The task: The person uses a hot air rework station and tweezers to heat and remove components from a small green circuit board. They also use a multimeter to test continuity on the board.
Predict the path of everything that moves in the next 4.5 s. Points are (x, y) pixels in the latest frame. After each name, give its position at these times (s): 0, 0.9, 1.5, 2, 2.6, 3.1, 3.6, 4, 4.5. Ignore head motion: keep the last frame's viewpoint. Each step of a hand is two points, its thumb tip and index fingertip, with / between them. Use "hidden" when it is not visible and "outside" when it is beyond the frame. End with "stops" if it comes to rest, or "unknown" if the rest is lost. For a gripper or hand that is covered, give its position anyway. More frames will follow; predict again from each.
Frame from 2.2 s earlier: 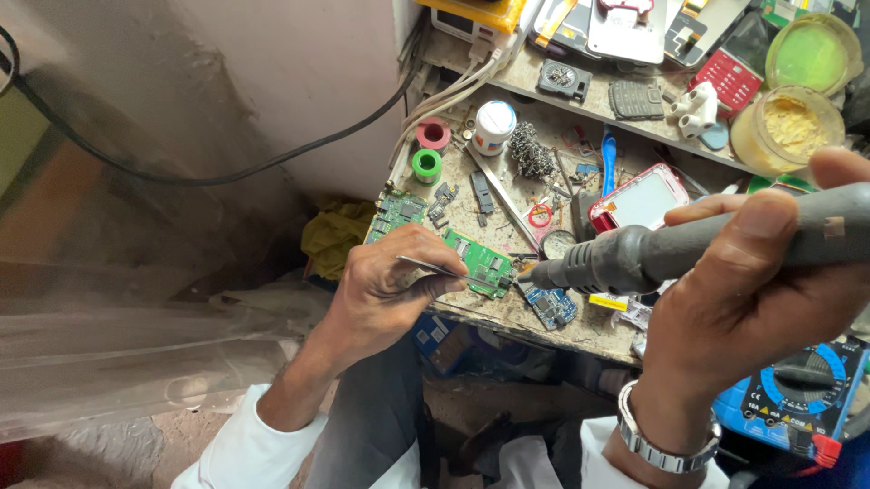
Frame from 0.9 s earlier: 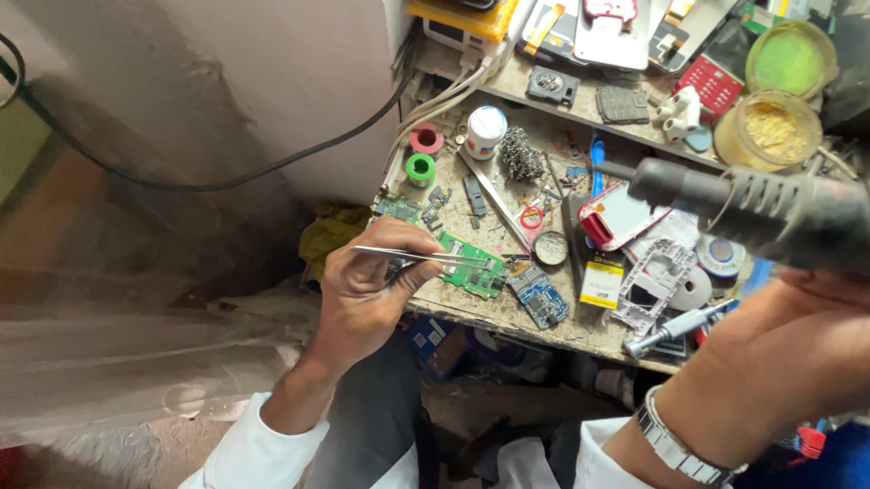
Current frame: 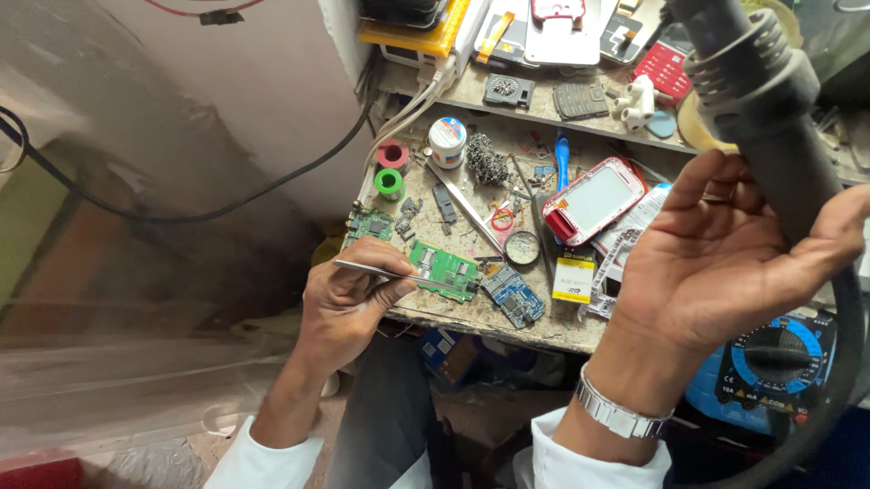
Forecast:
left hand: (414, 289)/(406, 274) (419, 292)/(415, 278) stops
right hand: (858, 219)/(760, 184) (842, 219)/(750, 180) (848, 224)/(760, 177) (846, 224)/(753, 185) (848, 225)/(764, 179) (851, 227)/(766, 176) (848, 224)/(767, 174) (848, 223)/(767, 171) (850, 225)/(771, 164)

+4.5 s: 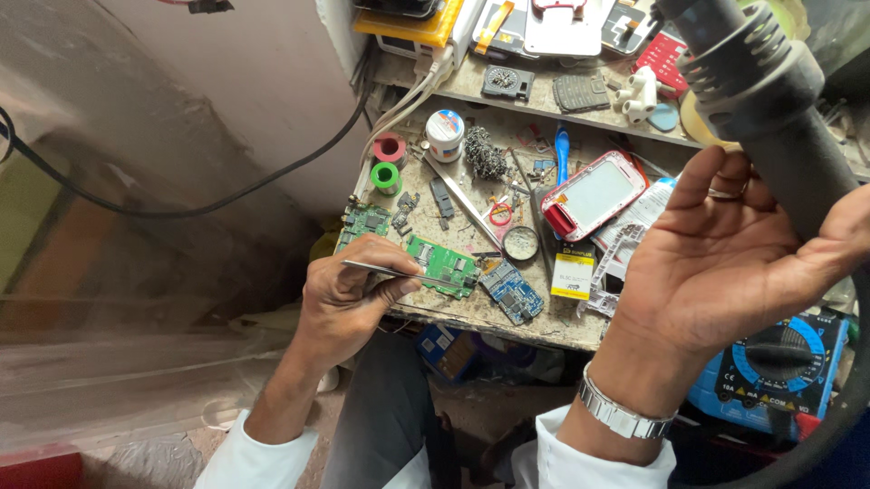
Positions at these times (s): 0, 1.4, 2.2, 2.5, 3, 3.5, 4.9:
gray hot air gun: (764, 103) (738, 187) (621, 241) (570, 244) (556, 246) (558, 245) (586, 239)
right hand: (855, 219)/(773, 157) (867, 265)/(756, 221) (740, 188)/(705, 215) (647, 184)/(648, 191) (615, 190)/(613, 209) (619, 189)/(614, 204) (717, 188)/(676, 204)

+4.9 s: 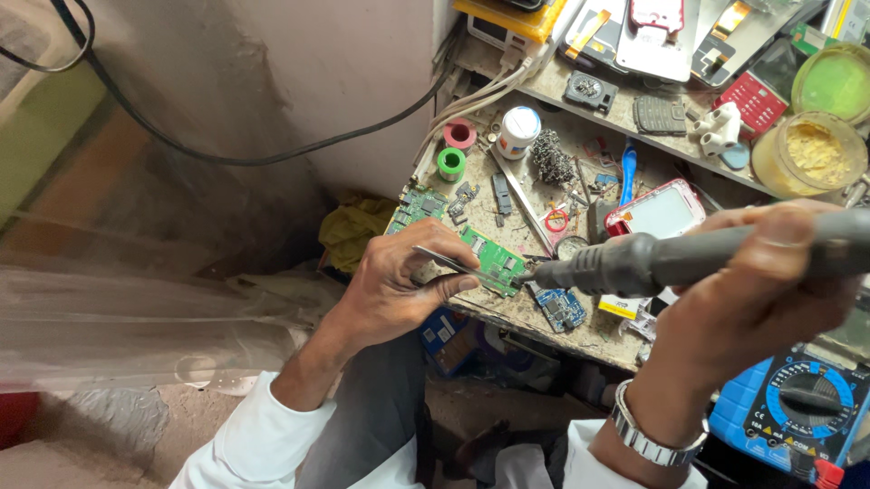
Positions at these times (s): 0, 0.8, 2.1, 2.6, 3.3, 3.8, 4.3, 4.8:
gray hot air gun: (652, 262) (736, 262) (739, 264) (803, 243) outside outside outside outside
metal tweezers: (457, 265) (454, 265) (450, 263) (453, 262) (389, 286) (329, 401) (346, 408) (356, 404)
left hand: (478, 284)/(469, 263) (474, 283)/(467, 266) (472, 277)/(466, 264) (474, 277)/(469, 265) (418, 300)/(409, 285) (345, 400)/(342, 384) (358, 411)/(355, 395) (367, 408)/(365, 391)
right hand: (810, 236)/(747, 244) outside/(810, 267) outside/(799, 283) outside/(825, 274) outside outside outside outside

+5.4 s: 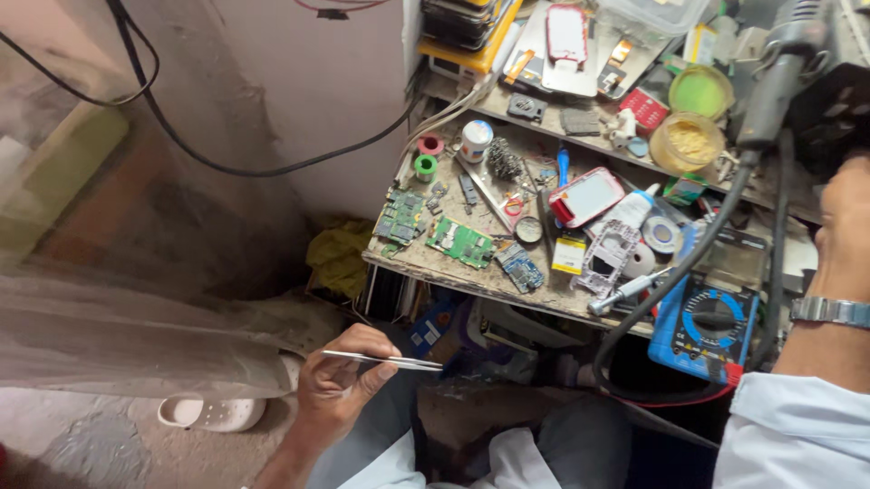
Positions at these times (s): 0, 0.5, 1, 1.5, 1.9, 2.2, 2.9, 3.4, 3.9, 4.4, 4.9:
metal tweezers: (382, 360) (404, 336) (462, 369) (569, 310) (560, 315) (559, 313) (556, 311) (553, 311) (548, 311) stops
left hand: (393, 371)/(390, 355) (416, 349)/(412, 332) (473, 374)/(473, 348) (451, 262)/(464, 224) (457, 264)/(465, 205) (456, 261)/(461, 192) (455, 262)/(459, 188) (453, 262)/(459, 190) stops

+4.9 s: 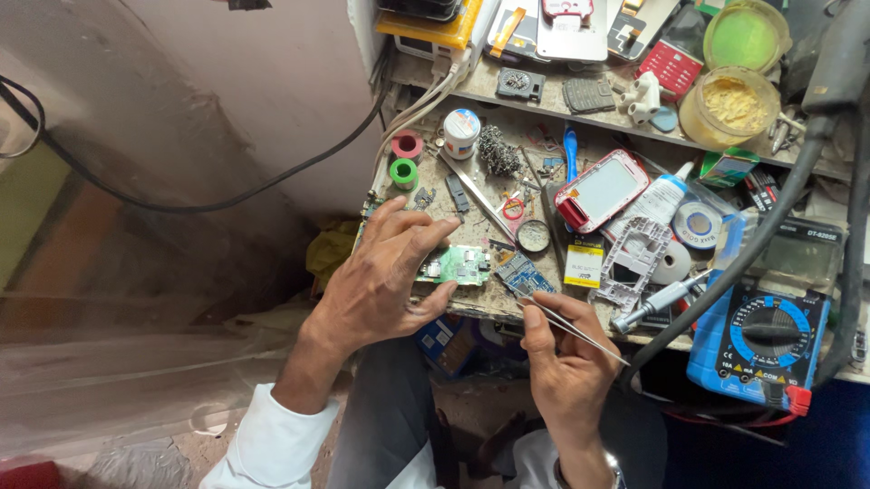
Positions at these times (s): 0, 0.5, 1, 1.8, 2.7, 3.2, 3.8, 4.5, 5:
metal tweezers: (568, 327) (546, 331) (544, 335) (545, 335) (548, 326) (534, 322) stops
right hand: (528, 313)/(536, 296) (508, 313)/(518, 296) (506, 315)/(513, 299) (507, 315)/(516, 301) (511, 308)/(519, 292) (498, 307)/(511, 291) stops

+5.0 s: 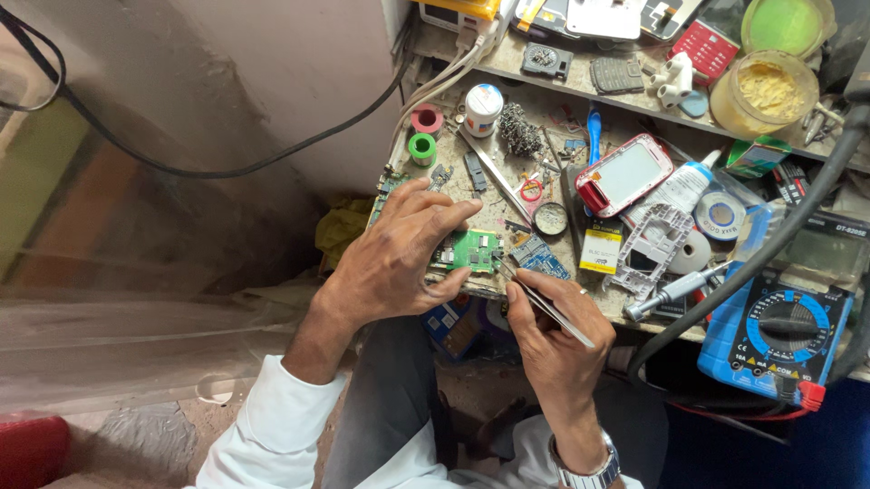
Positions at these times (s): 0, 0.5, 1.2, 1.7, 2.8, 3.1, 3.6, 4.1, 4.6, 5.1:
small bright green circuit board: (466, 250) (466, 250) (446, 273) (451, 281) (452, 282) stops
left hand: (463, 274)/(478, 201) (464, 273)/(477, 200) (466, 281)/(419, 218) (471, 289)/(420, 225) (472, 289)/(418, 238) (471, 290)/(413, 240) (475, 295)/(410, 237) (477, 293)/(417, 248) stops

